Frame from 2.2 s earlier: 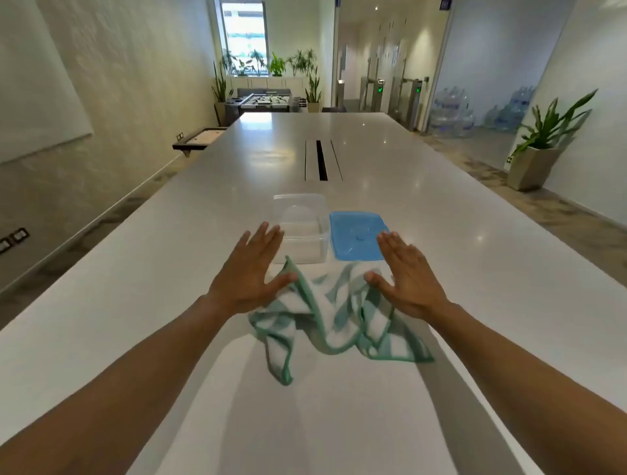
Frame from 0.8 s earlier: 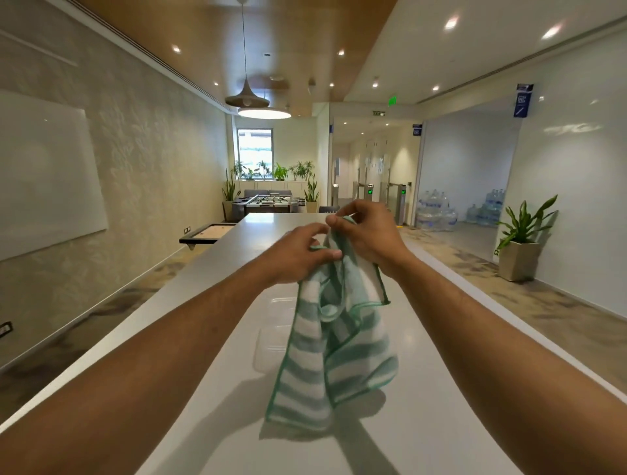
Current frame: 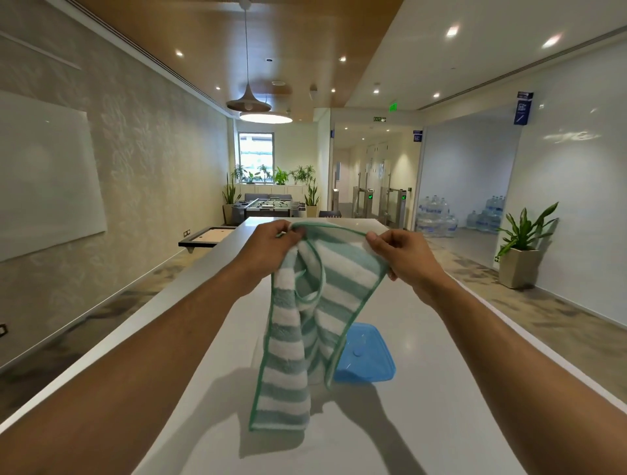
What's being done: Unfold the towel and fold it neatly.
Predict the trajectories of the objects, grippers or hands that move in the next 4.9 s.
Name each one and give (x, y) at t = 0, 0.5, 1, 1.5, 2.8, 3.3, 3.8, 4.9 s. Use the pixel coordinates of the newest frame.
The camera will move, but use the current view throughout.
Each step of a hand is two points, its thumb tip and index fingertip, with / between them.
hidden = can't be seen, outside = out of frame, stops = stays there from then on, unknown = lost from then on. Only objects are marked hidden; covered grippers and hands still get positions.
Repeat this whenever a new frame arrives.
green and white striped towel: (309, 309) (307, 369) (335, 346) (336, 347) (345, 341) (343, 345) (341, 331) (283, 364)
left hand: (302, 227)/(308, 233) (286, 232)/(283, 238) (326, 250)/(325, 247) (323, 262)/(325, 260) (320, 285)/(308, 289) (266, 269)/(261, 268) (273, 270)/(271, 261) (314, 241)/(316, 240)
right hand: (366, 233)/(369, 251) (360, 243)/(370, 260) (330, 245)/(325, 250) (333, 262)/(330, 257) (355, 230)/(350, 230) (400, 235)/(395, 234) (412, 249)/(407, 241) (328, 255)/(331, 250)

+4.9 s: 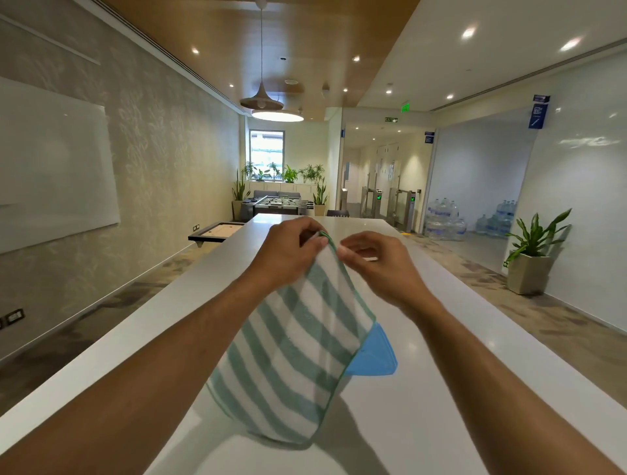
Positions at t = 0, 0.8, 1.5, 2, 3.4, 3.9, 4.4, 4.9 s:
green and white striped towel: (292, 348) (325, 352) (335, 306) (338, 324) (333, 297) (335, 295) (320, 320) (341, 348)
left hand: (324, 235)/(326, 235) (329, 261)/(323, 248) (259, 257)/(251, 263) (265, 257)/(242, 273) (243, 231)/(238, 238) (224, 223)/(218, 228) (250, 237)/(253, 235) (311, 247)/(326, 239)
right hand: (336, 249)/(339, 245) (356, 222)/(356, 225) (436, 243)/(431, 245) (437, 249)/(434, 253) (438, 241)/(436, 246) (445, 236)/(432, 236) (391, 243)/(393, 248) (332, 239)/(334, 242)

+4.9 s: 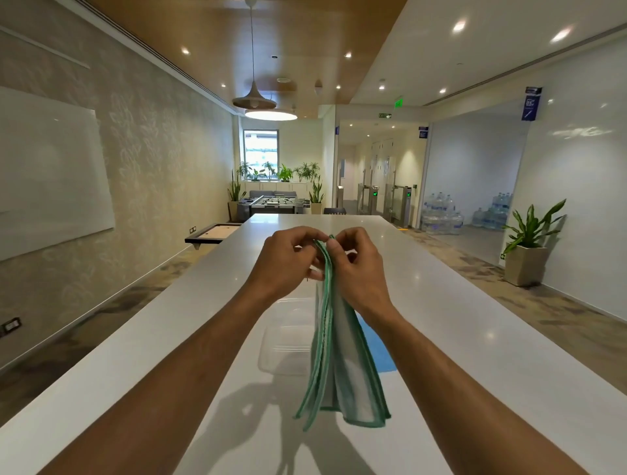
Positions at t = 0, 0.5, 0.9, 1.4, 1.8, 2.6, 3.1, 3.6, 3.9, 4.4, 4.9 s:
green and white striped towel: (343, 348) (332, 347) (336, 334) (314, 335) (321, 341) (335, 314) (327, 327) (321, 337) (315, 347) (329, 331) (322, 317)
left hand: (309, 246)/(325, 238) (324, 246)/(324, 242) (323, 293)/(314, 269) (323, 273)/(317, 258) (333, 273)/(310, 209) (265, 259)/(275, 269) (287, 278)/(269, 280) (319, 263)/(317, 264) (317, 260)/(321, 267) (323, 282)/(337, 264) (311, 290)/(316, 299)
right hand: (330, 238)/(332, 241) (316, 260)/(329, 250) (343, 272)/(341, 249) (320, 262)/(331, 223) (315, 249)/(323, 253) (382, 262)/(372, 276) (359, 286)/(369, 287) (327, 267)/(333, 275) (317, 278)/(318, 280) (330, 292)/(330, 290) (345, 286)/(337, 284)

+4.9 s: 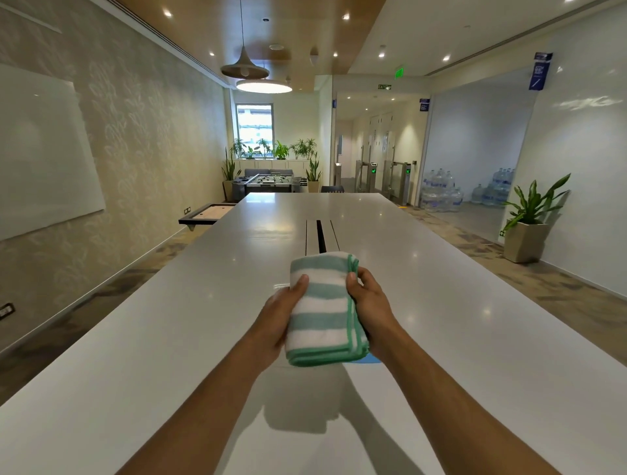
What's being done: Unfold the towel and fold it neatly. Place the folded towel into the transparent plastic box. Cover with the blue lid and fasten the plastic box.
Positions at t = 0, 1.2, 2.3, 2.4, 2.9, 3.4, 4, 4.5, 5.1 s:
green and white striped towel: (323, 309) (290, 312) (301, 323) (301, 323) (301, 323) (301, 323) (301, 323) (301, 323) hidden
blue plastic lid: (368, 358) (368, 358) (368, 358) (368, 358) (364, 331) (325, 243) (311, 267) (300, 302) (298, 311)
left hand: (310, 278)/(316, 287) (266, 297)/(268, 299) (265, 297)/(267, 300) (265, 297)/(267, 300) (270, 289)/(264, 298) (327, 242)/(331, 253) (272, 261)/(284, 255) (258, 290)/(261, 294) (262, 296)/(261, 306)
right hand: (348, 272)/(340, 270) (303, 302)/(302, 292) (327, 275)/(330, 276) (355, 287)/(363, 283) (363, 336)/(399, 328) (345, 270)/(344, 250) (329, 262)/(346, 259) (318, 290)/(334, 282) (317, 299)/(330, 297)

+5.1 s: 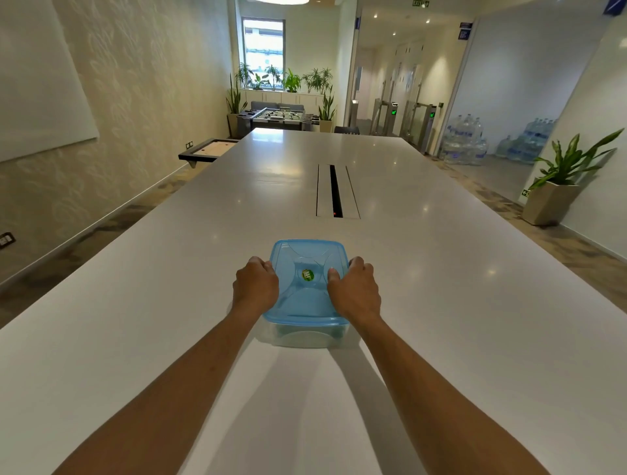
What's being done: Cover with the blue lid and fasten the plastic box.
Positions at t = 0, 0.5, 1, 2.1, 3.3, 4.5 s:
transparent plastic box: (308, 315) (308, 315) (307, 318) (305, 318) (307, 298) (307, 308)
left hand: (264, 259)/(263, 270) (269, 262)/(271, 270) (275, 266)/(265, 288) (272, 265)/(272, 291) (284, 240)/(289, 253) (274, 260)/(271, 272)
right hand: (332, 267)/(349, 264) (333, 268)/(349, 265) (334, 266)/(346, 275) (332, 268)/(345, 286) (339, 243)/(335, 248) (351, 269)/(349, 281)

